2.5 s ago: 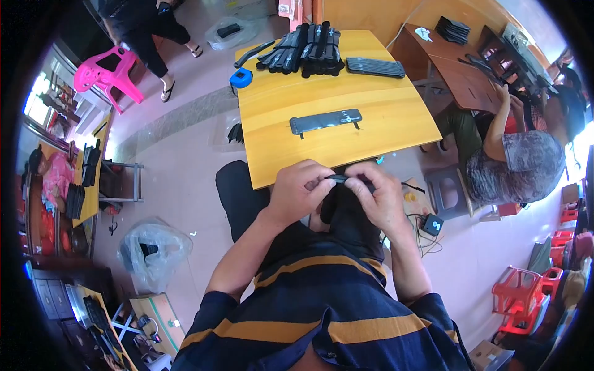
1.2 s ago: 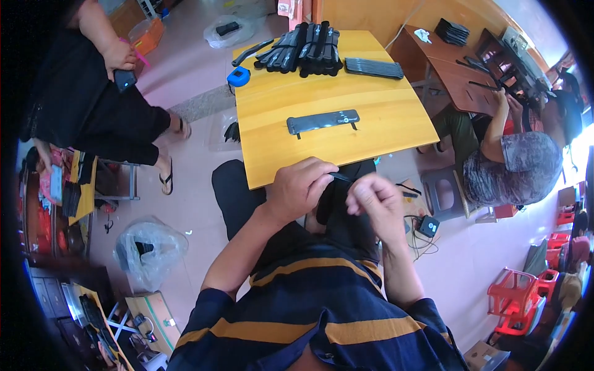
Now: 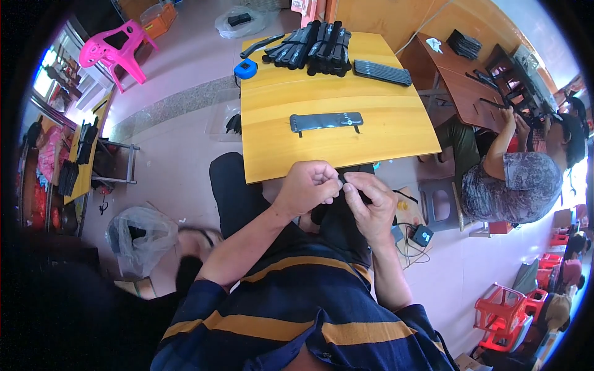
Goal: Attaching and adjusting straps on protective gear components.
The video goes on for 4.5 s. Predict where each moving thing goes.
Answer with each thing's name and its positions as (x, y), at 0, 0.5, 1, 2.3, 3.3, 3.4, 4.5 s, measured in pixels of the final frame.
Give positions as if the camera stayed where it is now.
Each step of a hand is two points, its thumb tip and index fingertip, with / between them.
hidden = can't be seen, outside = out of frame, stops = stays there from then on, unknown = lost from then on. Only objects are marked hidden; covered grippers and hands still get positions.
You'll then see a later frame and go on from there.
gray strap stack with white logo: (343, 180) (343, 181) (333, 184) (330, 198) (327, 188) (327, 187) (322, 185)
left hand: (338, 184)/(339, 183) (337, 186)/(339, 183) (328, 188)/(329, 188) (325, 201)/(321, 204) (321, 191)/(316, 195) (321, 192)/(315, 195) (313, 189)/(310, 193)
right hand: (348, 186)/(349, 178) (348, 187)/(349, 180) (338, 192)/(340, 184) (334, 201)/(335, 196) (331, 192)/(331, 185) (331, 192)/(331, 185) (323, 191)/(326, 187)

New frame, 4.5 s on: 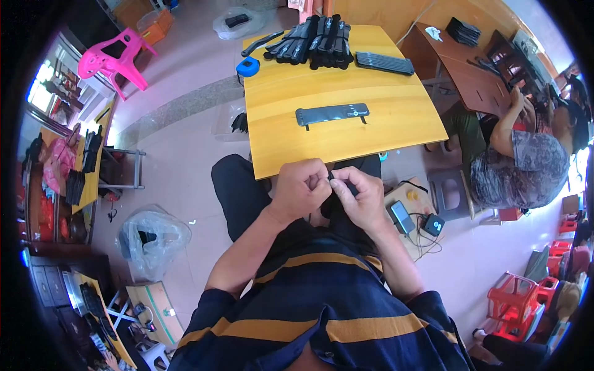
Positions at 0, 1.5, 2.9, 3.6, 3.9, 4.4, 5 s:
gray strap stack with white logo: (331, 176) (327, 175) hidden hidden hidden hidden (358, 127)
left hand: (323, 181)/(320, 184) (323, 179)/(319, 183) (348, 208)/(338, 209) (347, 226)/(340, 228) (338, 217)/(328, 225) (316, 199)/(309, 210) (183, 178)/(187, 188)
right hand: (333, 182)/(336, 178) (331, 178)/(332, 176) (344, 197)/(351, 198) (345, 219)/(352, 218) (338, 215)/(345, 215) (316, 194)/(327, 204) (414, 110)/(400, 123)

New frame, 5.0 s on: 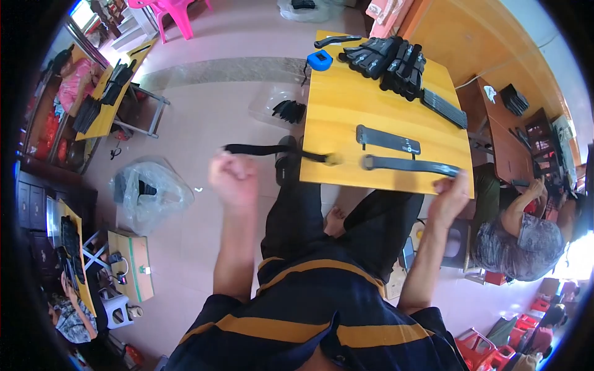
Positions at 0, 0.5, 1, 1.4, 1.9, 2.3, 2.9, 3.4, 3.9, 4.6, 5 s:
gray strap stack with white logo: (411, 165) (398, 182) (376, 184) (368, 176) (358, 185) (369, 175) (387, 195) (382, 203) (375, 218) (372, 224) (374, 217)
black strap with buckle: (278, 149) (298, 77) (357, 93) (349, 88) stops
left hand: (225, 154)/(226, 166) (277, 84)/(277, 89) (323, 90)/(321, 95) (310, 90)/(307, 96) (304, 96)/(298, 93) (377, 186)/(376, 167) (388, 206)/(388, 201) (372, 201)/(371, 201) (370, 211)/(367, 213) (368, 210)/(368, 213) (370, 197)/(369, 201)
right hand: (464, 170)/(449, 176) (445, 177)/(434, 183) (421, 172)/(409, 183) (409, 162)/(399, 176) (402, 165)/(393, 181) (387, 167)/(380, 181) (388, 200)/(393, 190) (382, 208)/(390, 199) (377, 215)/(382, 208) (371, 217)/(377, 211) (376, 201)/(374, 193)

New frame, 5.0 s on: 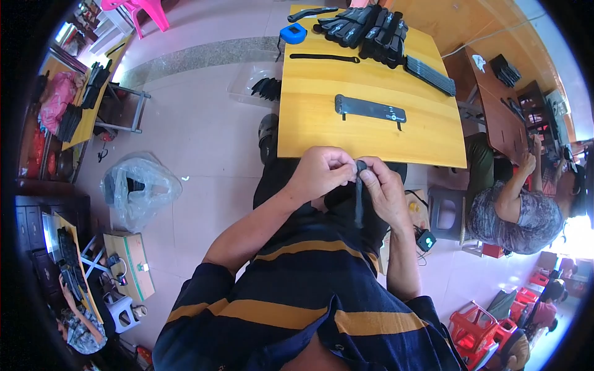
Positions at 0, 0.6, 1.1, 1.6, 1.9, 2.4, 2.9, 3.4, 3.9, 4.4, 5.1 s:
gray strap stack with white logo: (359, 190) (353, 172) (349, 171) (350, 170) (351, 171) (354, 170) (351, 172) (349, 172) (347, 173) (344, 172) (350, 177)
left hand: (353, 169)/(353, 173) (349, 171)/(349, 174) (345, 172)/(345, 175) (346, 176)/(345, 175) (345, 176)/(345, 177) (348, 171)/(348, 175) (345, 174)/(344, 176) (344, 175)/(344, 177) (341, 177)/(340, 178) (338, 175)/(340, 177) (344, 178)/(341, 181)
right hand: (360, 172)/(357, 165) (356, 177)/(358, 171) (355, 174)/(354, 168) (355, 176)/(357, 172) (355, 178)/(357, 172) (359, 175)/(359, 170) (356, 177)/(357, 172) stops

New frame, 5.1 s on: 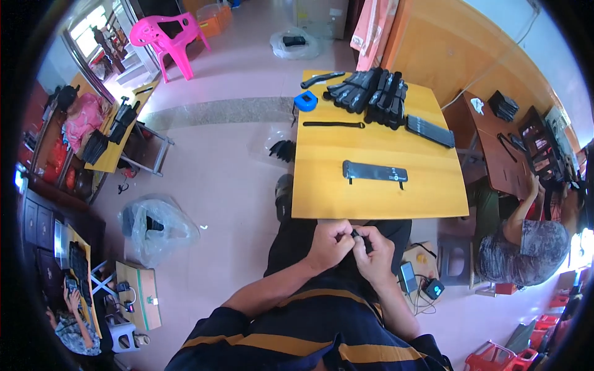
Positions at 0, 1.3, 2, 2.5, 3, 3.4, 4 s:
gray strap stack with white logo: (355, 235) (349, 256) (455, 222) (384, 245) (384, 246) (383, 241) (379, 228)
black strap with buckle: hidden hidden (223, 168) (337, 115) (340, 143) (331, 142) (341, 139)
left hand: (349, 236)/(346, 238) (358, 243)/(347, 242) (188, 175)/(189, 180) (342, 114)/(341, 123) (314, 136)/(314, 145) (304, 141)/(297, 147) (381, 238)/(379, 226)
right hand: (356, 237)/(358, 233) (360, 234)/(364, 238) (479, 236)/(472, 241) (429, 227)/(420, 237) (425, 227)/(416, 237) (423, 223)/(414, 233) (393, 217)/(388, 225)

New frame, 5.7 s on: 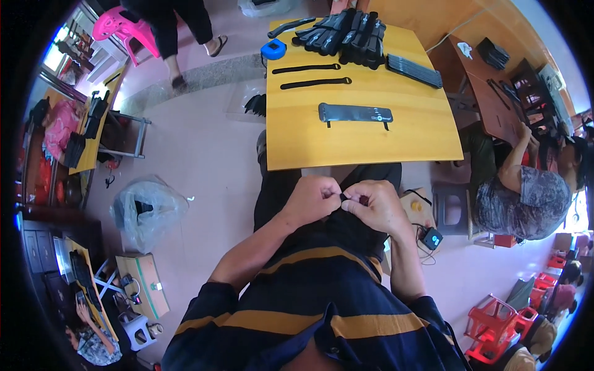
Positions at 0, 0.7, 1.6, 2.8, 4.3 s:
gray strap stack with white logo: (343, 198) (346, 207) (339, 179) (336, 184) (331, 187)
left hand: (335, 199)/(337, 201) (339, 190)/(339, 193) (335, 182)/(334, 182) (329, 188)/(327, 192) (329, 193)/(319, 197)
right hand: (348, 206)/(350, 199) (347, 188)/(345, 178) (345, 182)/(346, 179) (341, 189)/(343, 188) (334, 191)/(337, 189)

